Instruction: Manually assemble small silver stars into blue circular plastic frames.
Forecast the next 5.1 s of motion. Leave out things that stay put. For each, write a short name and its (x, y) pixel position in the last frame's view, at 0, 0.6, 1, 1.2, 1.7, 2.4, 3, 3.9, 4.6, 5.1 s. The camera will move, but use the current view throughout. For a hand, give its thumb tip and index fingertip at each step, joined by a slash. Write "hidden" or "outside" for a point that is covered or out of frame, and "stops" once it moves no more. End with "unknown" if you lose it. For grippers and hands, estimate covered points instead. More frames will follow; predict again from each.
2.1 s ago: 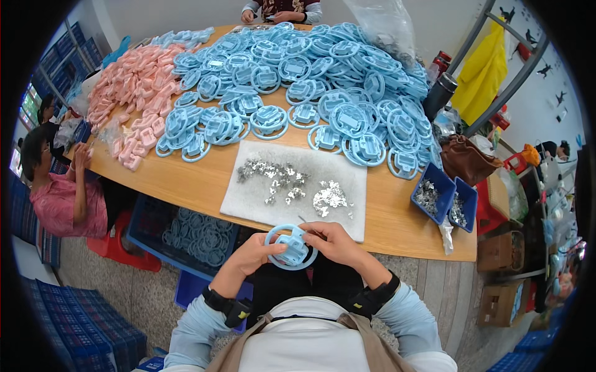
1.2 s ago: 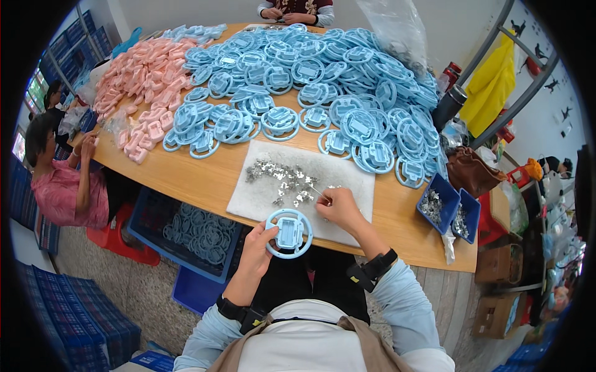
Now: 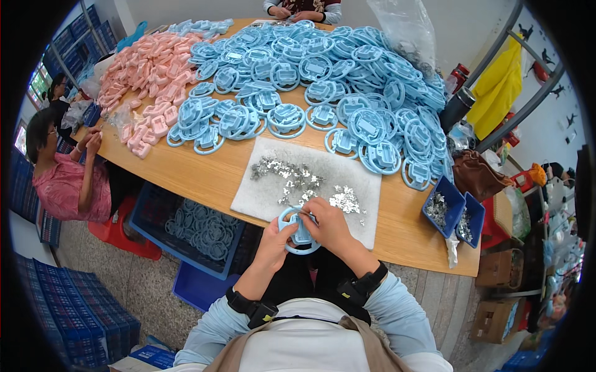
blue circular plastic frame: (300, 230) (299, 230) (300, 231) (300, 231) (301, 239) (284, 244) (293, 237) (295, 237) (300, 240) (293, 251)
thin metal tool: (300, 210) hidden hidden hidden (325, 229) (302, 214) (306, 216) (315, 233) (318, 230) (319, 227)
left hand: (295, 225)/(296, 215) (296, 224)/(296, 216) (296, 225)/(296, 217) (297, 225)/(296, 217) (291, 225)/(296, 224) (279, 229)/(282, 227) (283, 220)/(289, 219) (292, 219)/(295, 218) (298, 223)/(298, 221) (289, 239)/(298, 239)
right hand: (304, 217)/(306, 213) (311, 228)/(304, 211) (318, 241)/(306, 221) (315, 241)/(305, 221) (322, 234)/(319, 219) (307, 225)/(300, 214) (305, 217)/(304, 213) (307, 229)/(304, 222) (309, 235)/(312, 220) (302, 243)/(304, 227)

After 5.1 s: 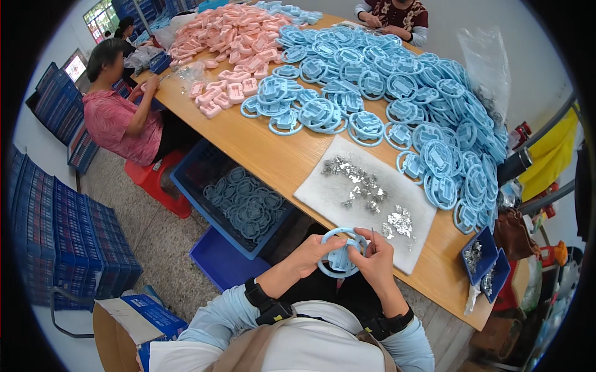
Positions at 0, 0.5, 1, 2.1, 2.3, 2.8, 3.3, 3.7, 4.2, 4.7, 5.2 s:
blue circular plastic frame: (341, 253) (255, 234) hidden hidden hidden hidden hidden hidden hidden hidden hidden
blue circular plastic frame: (286, 123) (286, 123) (287, 120) (270, 150) (268, 150) (352, 272) (380, 257) (395, 250) (372, 229) stops
white mat with silver pieces: (367, 198) (367, 198) (367, 198) (367, 198) (367, 198) (367, 198) (369, 193) (386, 208) (399, 218) stops
thin metal tool: (372, 238) (356, 235) (360, 241) (381, 209) (377, 231) (394, 234) (410, 238) (426, 239) (391, 227) (401, 225) (412, 233)
left hand: (342, 240)/(347, 242) (256, 224)/(257, 221) (288, 133)/(284, 129) (277, 160)/(266, 138) (272, 162)/(264, 139) (337, 275)/(356, 249) (320, 199)/(309, 175) (343, 220)/(332, 195) (366, 232)/(360, 214) (359, 219)/(359, 212) (362, 219)/(365, 213)
right hand: (352, 248)/(358, 233) (352, 239)/(354, 228) (357, 243)/(357, 238) (377, 215)/(374, 207) (375, 238)/(373, 231) (370, 261)/(368, 246) (389, 251)/(389, 238) (405, 246)/(406, 235) (377, 239)/(380, 227) (404, 233)/(403, 230) (411, 238)/(412, 238)

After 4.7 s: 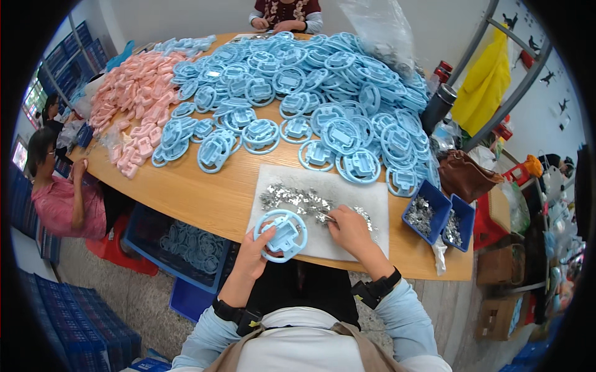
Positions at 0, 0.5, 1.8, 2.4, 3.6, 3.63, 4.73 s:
blue circular plastic frame: (280, 235) (284, 234) (300, 241) (301, 234) (299, 234) (299, 234) (291, 236)
thin metal tool: (327, 216) (343, 219) (332, 201) (320, 231) hidden hidden (351, 215)
left hand: (273, 227)/(275, 220) (276, 226)/(281, 218) (300, 232)/(307, 222) (298, 226)/(302, 216) (297, 228)/(299, 219) (297, 228)/(299, 219) (280, 230)/(285, 223)
right hand: (332, 222)/(332, 219) (343, 224)/(344, 224) (312, 223)/(313, 218) (314, 226)/(314, 218) (310, 224)/(313, 209) (310, 224)/(313, 209) (351, 217)/(350, 213)

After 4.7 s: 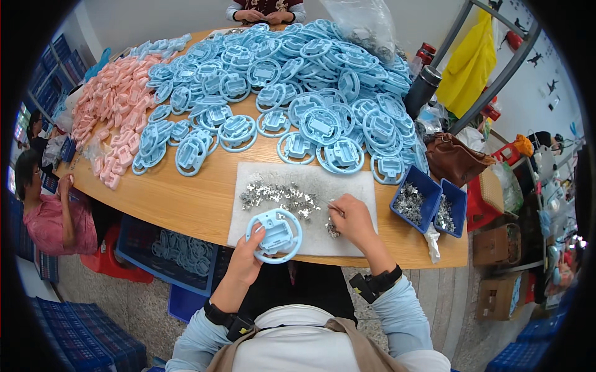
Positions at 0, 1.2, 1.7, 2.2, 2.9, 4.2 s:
blue circular plastic frame: (274, 236) (283, 230) (287, 227) (304, 229) (293, 230) (297, 248)
thin metal tool: (335, 208) (316, 191) (317, 202) (335, 205) hidden (298, 266)
left hand: (262, 231)/(267, 223) (269, 220)/(277, 214) (273, 217)/(280, 212) (294, 222)/(296, 212) (289, 226)/(291, 215) (287, 230)/(295, 226)
right hand: (336, 210)/(334, 206) (325, 202)/(326, 201) (316, 210)/(322, 208) (326, 213)/(329, 209) (303, 227)/(305, 222) (295, 270)/(306, 241)

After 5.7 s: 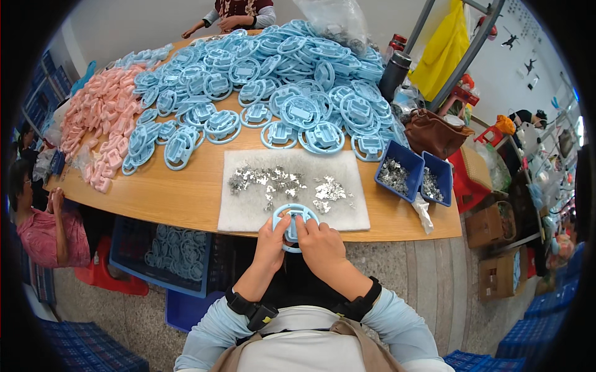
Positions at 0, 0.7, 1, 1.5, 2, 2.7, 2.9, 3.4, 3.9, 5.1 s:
blue circular plastic frame: (295, 228) (295, 228) (295, 228) (294, 227) (290, 236) (243, 242) (235, 247) (260, 247) (281, 266) (319, 251)
thin metal tool: hidden hidden hidden hidden hidden hidden hidden (252, 233) (286, 263) (342, 234)
left hand: (287, 217)/(291, 212) (287, 216)/(291, 211) (287, 216)/(290, 212) (286, 216)/(290, 212) (275, 226)/(282, 225) (234, 230)/(237, 226) (225, 233)/(233, 228) (247, 223)/(252, 221) (276, 240)/(284, 236) (323, 226)/(324, 223)
right hand: (308, 238)/(301, 219) (310, 239)/(302, 219) (309, 240)/(301, 220) (304, 237)/(300, 217) (308, 229)/(303, 219) (277, 199)/(278, 198) (266, 199)/(267, 198) (275, 231)/(277, 227) (300, 265)/(302, 262) (341, 242)/(345, 237)

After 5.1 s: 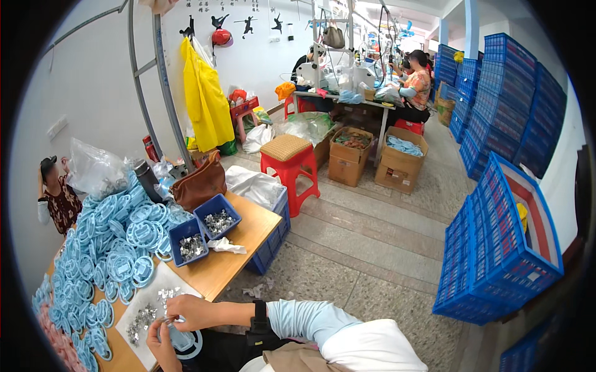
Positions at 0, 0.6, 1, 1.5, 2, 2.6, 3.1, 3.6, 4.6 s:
blue circular plastic frame: (183, 339) (182, 329) (182, 333) (181, 334) (175, 353) hidden hidden hidden hidden
thin metal tool: (173, 320) (174, 301) (172, 320) hidden hidden (165, 346) (160, 339) (155, 331) (151, 326)
left hand: (165, 325)/(167, 322) (168, 322)/(168, 316) (172, 326)/(172, 319) (170, 328)/(168, 321) (169, 354)/(176, 348) outside (106, 357)/(102, 356) (113, 355)/(108, 349) (153, 339)/(153, 330)
right hand: (178, 324)/(178, 320) (180, 309)/(178, 304) (177, 322)/(174, 319) (178, 324)/(173, 315) (173, 347)/(164, 336) (168, 341)/(162, 339) (172, 338)/(172, 336) (168, 333)/(170, 332) (151, 333)/(154, 329)

